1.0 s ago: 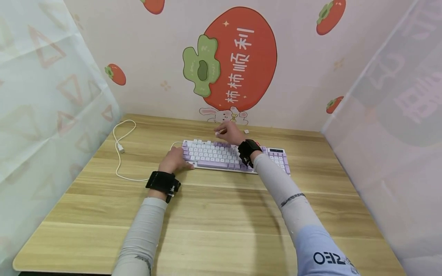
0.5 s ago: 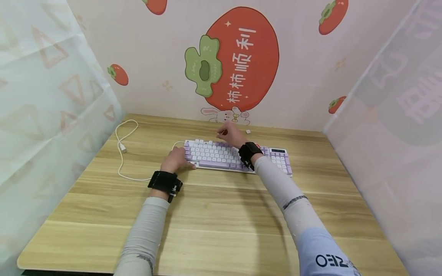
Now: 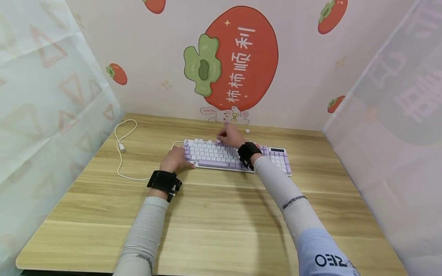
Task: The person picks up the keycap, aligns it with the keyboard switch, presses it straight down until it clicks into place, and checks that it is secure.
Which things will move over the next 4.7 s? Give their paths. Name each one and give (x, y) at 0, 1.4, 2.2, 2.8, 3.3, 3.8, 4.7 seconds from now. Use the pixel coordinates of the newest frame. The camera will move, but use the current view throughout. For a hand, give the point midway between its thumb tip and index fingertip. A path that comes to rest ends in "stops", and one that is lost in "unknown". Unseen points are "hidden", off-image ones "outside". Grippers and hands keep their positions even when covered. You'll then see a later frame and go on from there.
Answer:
white keycap: (218, 140) (206, 140) (205, 140) hidden hidden (205, 141) (205, 141)
right hand: (213, 137) (201, 141) (204, 143) (204, 140) (205, 141) (237, 138) (247, 135)

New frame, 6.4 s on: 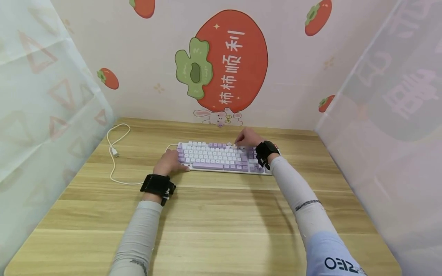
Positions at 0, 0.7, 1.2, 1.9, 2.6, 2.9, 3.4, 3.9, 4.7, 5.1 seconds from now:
purple keycap: hidden hidden hidden hidden (252, 138) (245, 136) (231, 141) (204, 157) hidden hidden
right hand: (232, 145) (232, 146) (229, 144) (240, 138) (248, 138) (241, 138) (226, 143) (200, 158) (183, 167) (183, 166)

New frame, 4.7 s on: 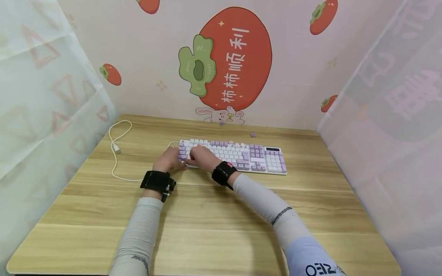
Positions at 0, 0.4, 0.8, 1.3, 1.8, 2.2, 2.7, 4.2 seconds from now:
right hand: (185, 164) (185, 164) (185, 164) (186, 163) (186, 161) (185, 162) (184, 160) (226, 140)

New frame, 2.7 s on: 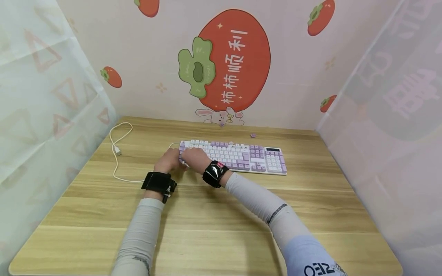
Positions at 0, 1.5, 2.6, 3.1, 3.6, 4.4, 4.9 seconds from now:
white keycap: (242, 145) hidden (241, 143) (237, 140) stops
right hand: (184, 161) (226, 141) (238, 143) (233, 141) (229, 141) stops

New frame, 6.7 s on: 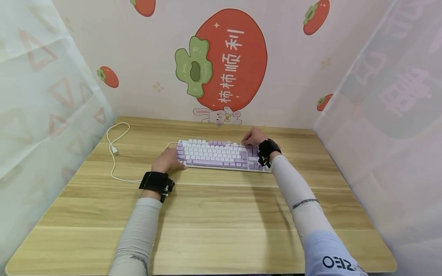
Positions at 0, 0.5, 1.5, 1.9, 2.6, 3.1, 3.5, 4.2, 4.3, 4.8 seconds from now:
right hand: (239, 144) (241, 144) (242, 141) (235, 144) (230, 142) (224, 143) (224, 143) (222, 139) (223, 139) (232, 142)

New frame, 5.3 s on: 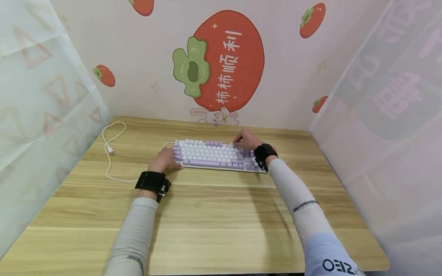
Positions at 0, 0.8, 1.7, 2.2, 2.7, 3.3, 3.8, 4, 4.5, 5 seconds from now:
right hand: (230, 145) (231, 144) (222, 139) (211, 141) (211, 141) (212, 136) (212, 137) (213, 138) (215, 140) (219, 136)

